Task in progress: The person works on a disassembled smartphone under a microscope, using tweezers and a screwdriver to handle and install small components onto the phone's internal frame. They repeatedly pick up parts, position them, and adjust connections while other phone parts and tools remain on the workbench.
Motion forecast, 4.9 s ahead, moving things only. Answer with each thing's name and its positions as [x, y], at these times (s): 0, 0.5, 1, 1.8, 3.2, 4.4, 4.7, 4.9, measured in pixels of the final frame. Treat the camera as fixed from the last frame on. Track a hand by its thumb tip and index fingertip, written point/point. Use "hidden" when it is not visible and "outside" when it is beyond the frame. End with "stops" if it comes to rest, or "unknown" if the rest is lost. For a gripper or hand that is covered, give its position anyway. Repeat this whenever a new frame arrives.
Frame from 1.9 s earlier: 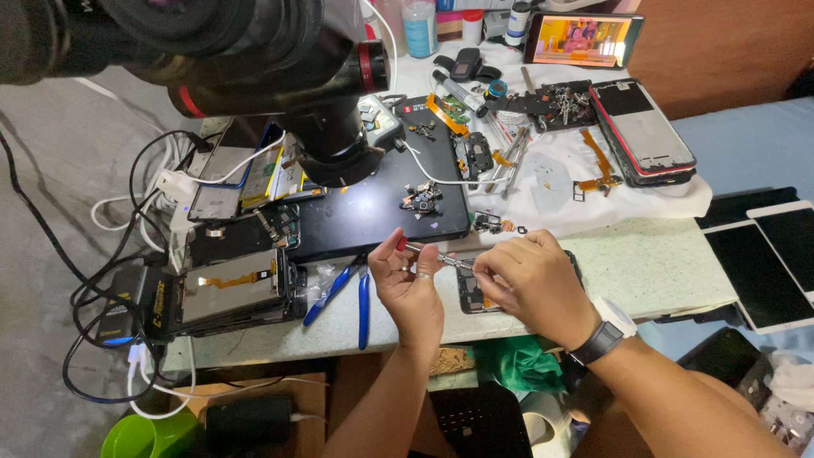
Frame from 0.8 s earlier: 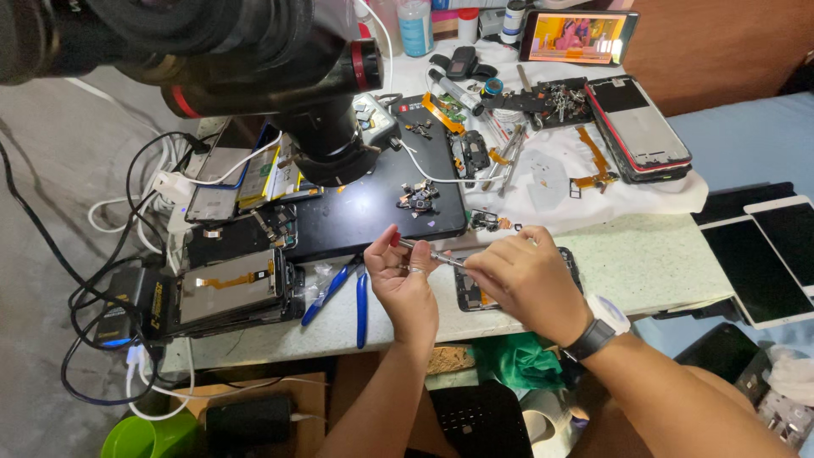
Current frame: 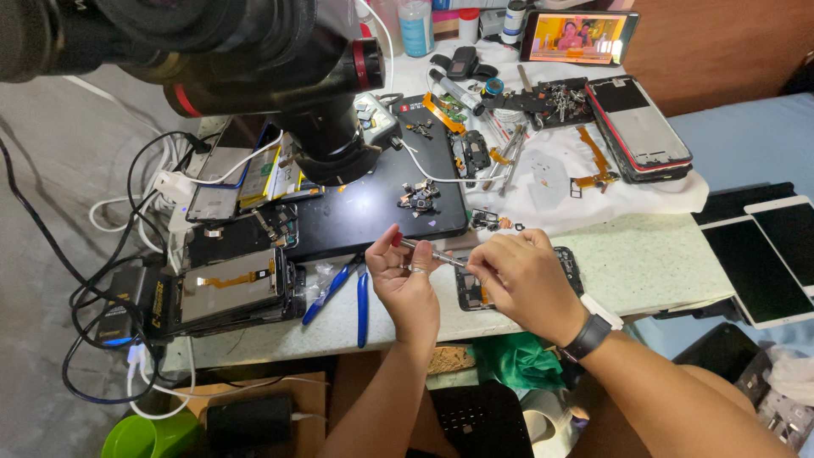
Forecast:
right hand: [473, 270]/[482, 267] [480, 259]/[477, 267] [484, 255]/[479, 264] [486, 256]/[481, 262] [480, 269]/[481, 271] [485, 275]/[480, 274] stops

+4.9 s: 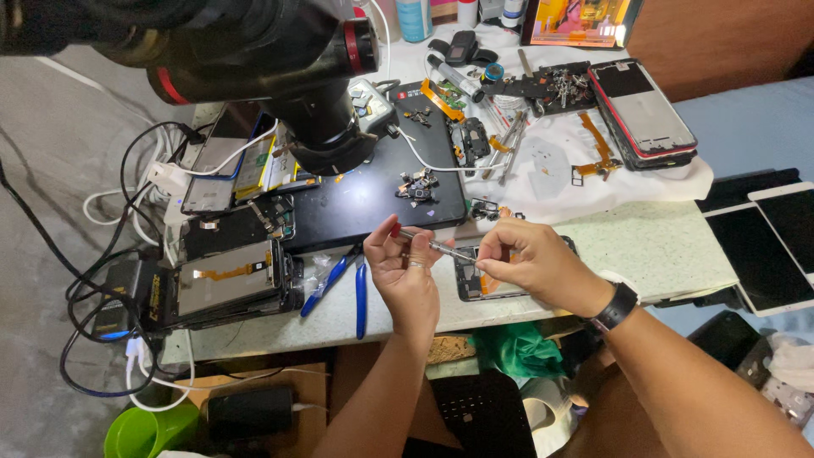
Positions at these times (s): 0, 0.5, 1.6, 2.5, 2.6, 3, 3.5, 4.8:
silver precision screwdriver with red cap: [435, 246] [411, 245] [443, 253] [436, 249] [432, 251] [439, 275] [444, 276] [471, 272]
left hand: [421, 235]/[397, 218] [392, 242]/[362, 228] [452, 257]/[413, 243] [443, 259]/[387, 245] [436, 263]/[382, 244] [451, 285]/[435, 252] [457, 284]/[448, 251] [482, 283]/[476, 263]
right hand: [482, 265]/[490, 266] [497, 245]/[494, 246] [492, 249]/[491, 249] [492, 248]/[487, 242] [491, 250]/[486, 247] [477, 286]/[468, 280] [478, 286]/[470, 281] [476, 289]/[476, 275]

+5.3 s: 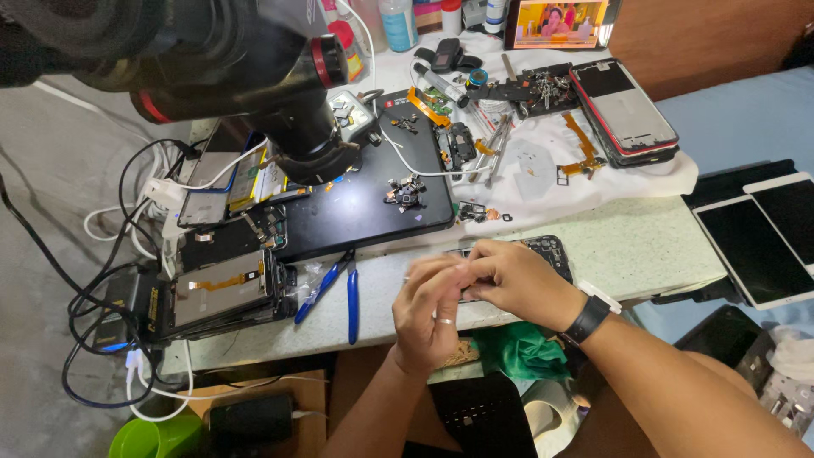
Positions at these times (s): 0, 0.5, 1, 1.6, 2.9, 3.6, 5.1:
silver precision screwdriver with red cap: [458, 272] [453, 278] [454, 287] [451, 290] [413, 248] [422, 253] [426, 253]
left hand: [463, 282]/[459, 266] [455, 276]/[452, 260] [454, 285]/[453, 270] [457, 294]/[449, 272] [407, 241]/[371, 222] [415, 244]/[382, 233] [412, 265]/[372, 249]
right hand: [467, 297]/[462, 282] [468, 298]/[463, 286] [469, 299]/[467, 287] [467, 295]/[464, 287] [478, 274]/[472, 249] [461, 274]/[467, 263] [501, 237]/[495, 245]

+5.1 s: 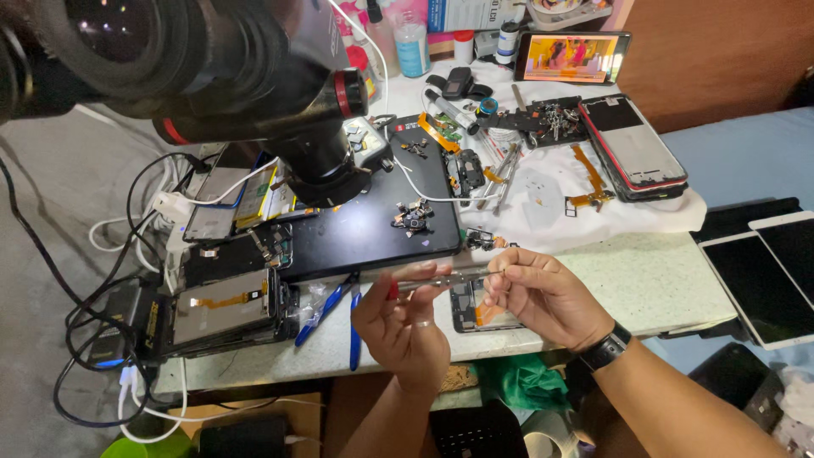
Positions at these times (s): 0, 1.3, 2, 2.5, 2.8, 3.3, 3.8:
silver precision screwdriver with red cap: [439, 280] [441, 286] [434, 285] [455, 260] [459, 255] [461, 256] [468, 257]
left hand: [425, 292]/[386, 276] [432, 297]/[384, 286] [437, 296]/[380, 285] [456, 256]/[447, 227] [463, 258]/[456, 226] [465, 258]/[458, 226] [480, 254]/[475, 227]
right hand: [513, 266]/[507, 273] [508, 273]/[504, 274] [501, 272]/[490, 271] [493, 284]/[496, 278] [486, 299]/[480, 288] [484, 297]/[479, 283] [480, 296]/[474, 274]

